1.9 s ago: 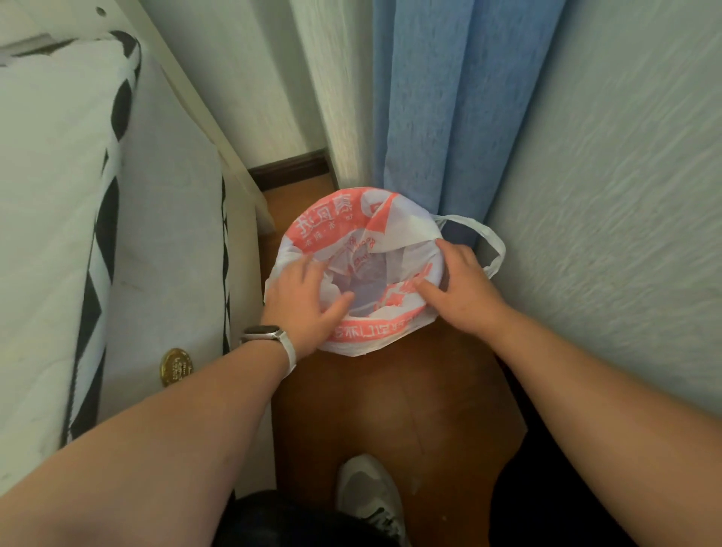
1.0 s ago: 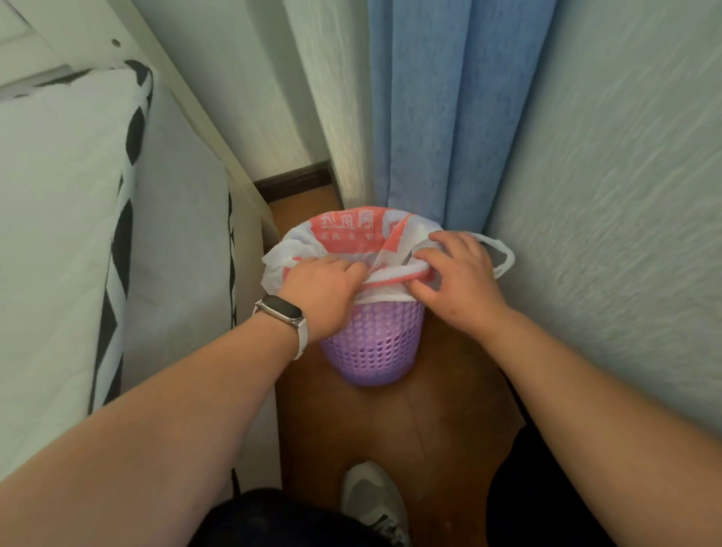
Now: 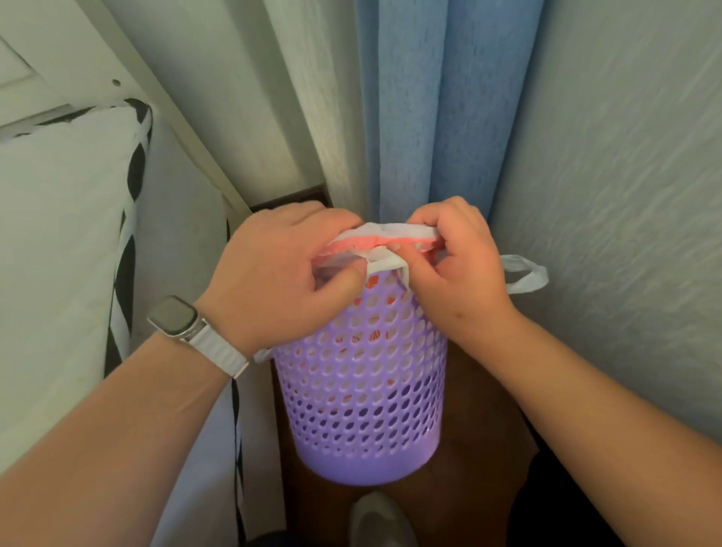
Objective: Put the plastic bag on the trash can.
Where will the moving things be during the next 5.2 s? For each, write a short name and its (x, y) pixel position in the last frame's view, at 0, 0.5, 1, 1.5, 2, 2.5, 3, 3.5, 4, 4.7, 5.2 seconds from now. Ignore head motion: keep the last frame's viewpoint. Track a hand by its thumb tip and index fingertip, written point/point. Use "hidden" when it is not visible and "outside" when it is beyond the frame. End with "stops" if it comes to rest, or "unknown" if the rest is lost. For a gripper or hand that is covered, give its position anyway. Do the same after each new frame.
purple perforated trash can: (362, 355) (369, 363) (389, 330) (374, 350) (384, 353) (378, 352) (385, 338) (377, 334) (393, 330) (370, 326) (377, 329)
white and red plastic bag: (375, 248) (386, 259) (392, 246) (383, 249) (380, 238) (388, 239) (383, 225) (381, 229) (385, 212) (376, 208) (389, 213)
left hand: (362, 260)/(363, 227) (372, 258)/(366, 245) (349, 245)/(345, 243) (363, 239)/(359, 237) (344, 218)/(334, 234) (379, 237)/(348, 236) (345, 211)/(299, 247) (362, 215)/(358, 219) (333, 198)/(324, 219) (327, 190)/(316, 213) (369, 217)/(369, 198)
right hand: (392, 235)/(405, 234) (380, 255)/(389, 232) (425, 223)/(437, 206) (391, 236)/(412, 229) (411, 224)/(419, 235) (412, 224)/(424, 212) (418, 202)/(432, 192) (401, 221)/(420, 207) (426, 197)/(446, 184) (408, 210)/(422, 174) (413, 206)/(434, 203)

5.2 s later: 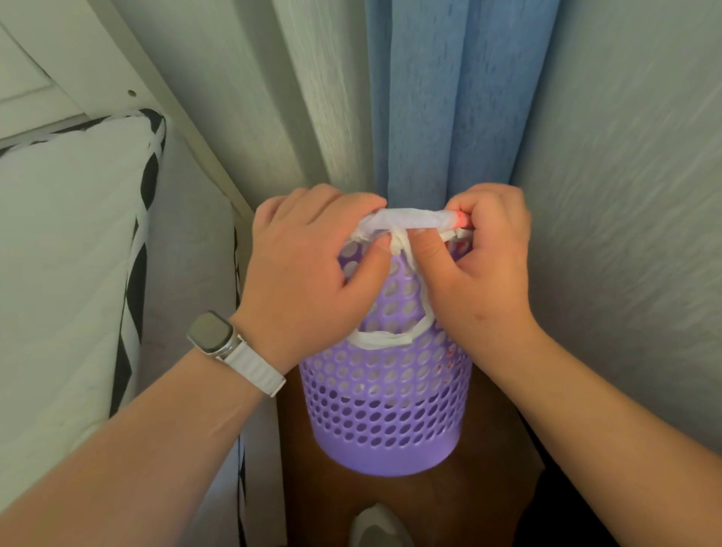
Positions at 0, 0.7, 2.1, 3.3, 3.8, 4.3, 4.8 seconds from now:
purple perforated trash can: (386, 342) (383, 343) (391, 344) (381, 358) (398, 354) (366, 354) (396, 351)
white and red plastic bag: (399, 227) (392, 225) (393, 219) (390, 224) (403, 225) (385, 228) (397, 222)
left hand: (380, 231)/(380, 211) (365, 226)/(353, 222) (342, 214)/(332, 226) (348, 225)/(336, 235) (389, 237)/(373, 213) (354, 225)/(345, 233) (354, 222)/(352, 220)
right hand: (424, 221)/(445, 217) (422, 218)/(444, 209) (433, 214)/(435, 189) (428, 222)/(421, 197) (429, 224)/(439, 210) (412, 232)/(417, 207) (441, 218)/(457, 211)

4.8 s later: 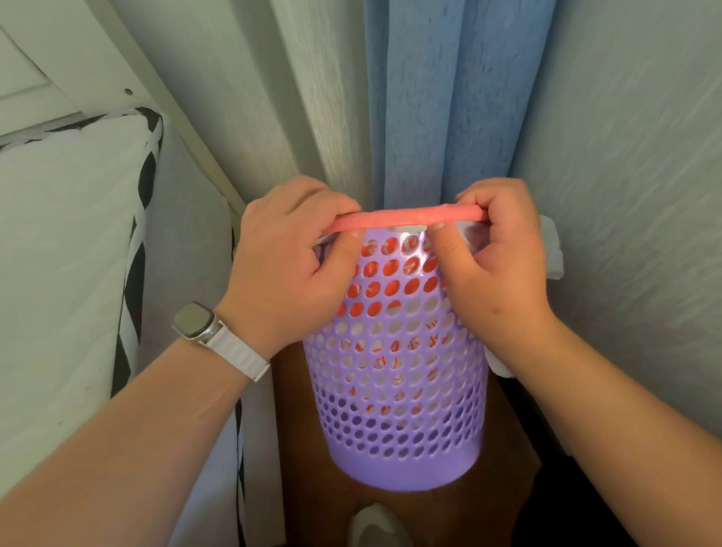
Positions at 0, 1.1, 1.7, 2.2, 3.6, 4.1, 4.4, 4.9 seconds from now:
purple perforated trash can: (396, 348) (386, 341) (371, 349) (401, 346) (385, 349) (361, 343) (392, 348) (375, 345)
white and red plastic bag: (396, 220) (407, 230) (394, 242) (405, 231) (404, 243) (388, 248) (398, 242) (400, 242)
left hand: (354, 220)/(352, 218) (382, 241)/(370, 225) (366, 228)/(362, 232) (343, 215)/(341, 227) (394, 242)/(386, 215) (362, 229)/(358, 226) (354, 217)/(345, 233) (386, 226)/(359, 232)
right hand: (440, 216)/(455, 209) (435, 222)/(443, 228) (411, 237)/(413, 215) (440, 210)/(458, 194) (419, 230)/(436, 231) (410, 239)/(416, 211) (427, 218)/(445, 199) (417, 225)/(445, 227)

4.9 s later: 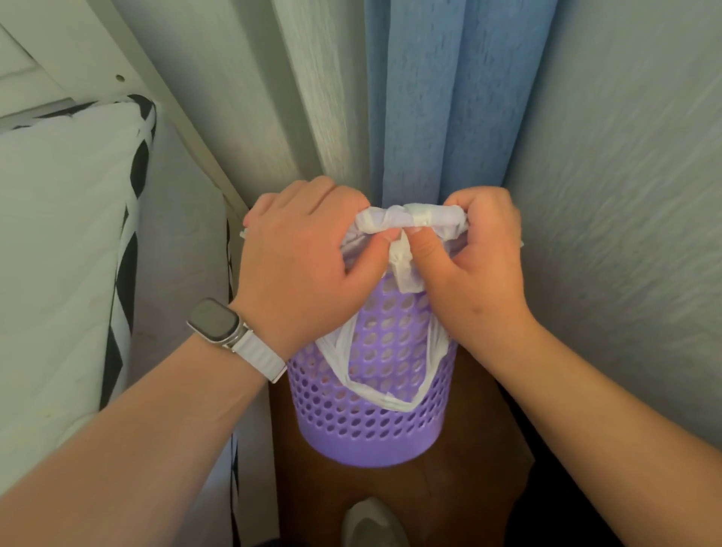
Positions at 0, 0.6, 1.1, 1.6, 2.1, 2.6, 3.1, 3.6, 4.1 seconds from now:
purple perforated trash can: (373, 338) (403, 330) (386, 333) (389, 336) (391, 341) (380, 351) (391, 338) (374, 341) (398, 350)
white and red plastic bag: (399, 235) (404, 228) (402, 234) (393, 230) (402, 240) (380, 252) (396, 239) (384, 230) (406, 233)
left hand: (386, 218)/(358, 223) (351, 203)/(328, 229) (392, 228)/(384, 216) (340, 198)/(327, 222) (387, 225)/(388, 195) (363, 236)/(363, 235) (380, 230)/(378, 220) (359, 221)/(353, 227) (392, 236)/(380, 230)
right hand: (418, 217)/(446, 219) (453, 197)/(467, 181) (417, 228)/(450, 224) (430, 210)/(440, 180) (413, 221)/(438, 223) (396, 242)/(408, 223) (425, 224)/(439, 221) (402, 232)/(412, 206) (424, 227)/(445, 228)

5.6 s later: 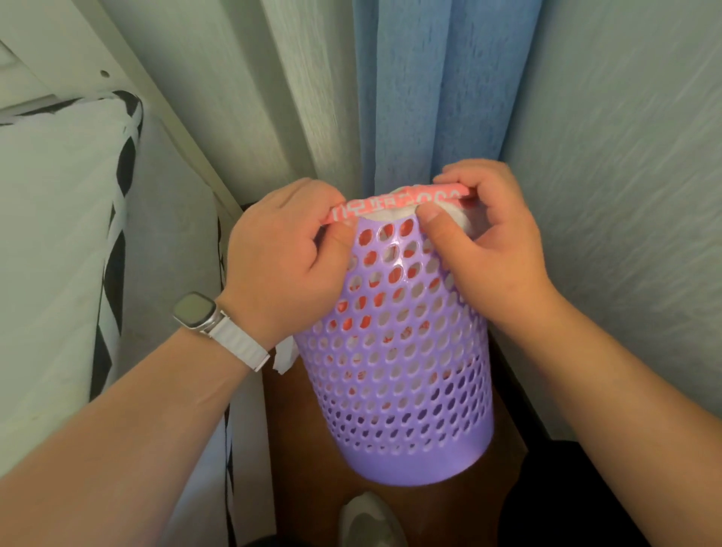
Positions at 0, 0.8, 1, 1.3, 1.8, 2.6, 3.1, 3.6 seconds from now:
purple perforated trash can: (395, 336) (385, 325) (384, 324) (383, 330) (373, 327) (373, 325) (377, 306) (370, 298)
white and red plastic bag: (389, 206) (390, 198) (391, 201) (399, 209) (387, 219) (386, 242) (373, 264) (369, 283)
left hand: (338, 206)/(330, 222) (338, 193)/(327, 213) (337, 198)/(324, 218) (377, 219)/(364, 204) (335, 216)/(338, 215) (368, 243)/(350, 248) (364, 320)/(355, 315) (349, 353)/(350, 344)
right hand: (427, 202)/(435, 182) (426, 202)/(439, 166) (436, 197)/(451, 187) (422, 206)/(441, 201) (402, 228)/(417, 195) (395, 255)/(405, 239) (405, 311)/(416, 309) (399, 349)/(401, 343)

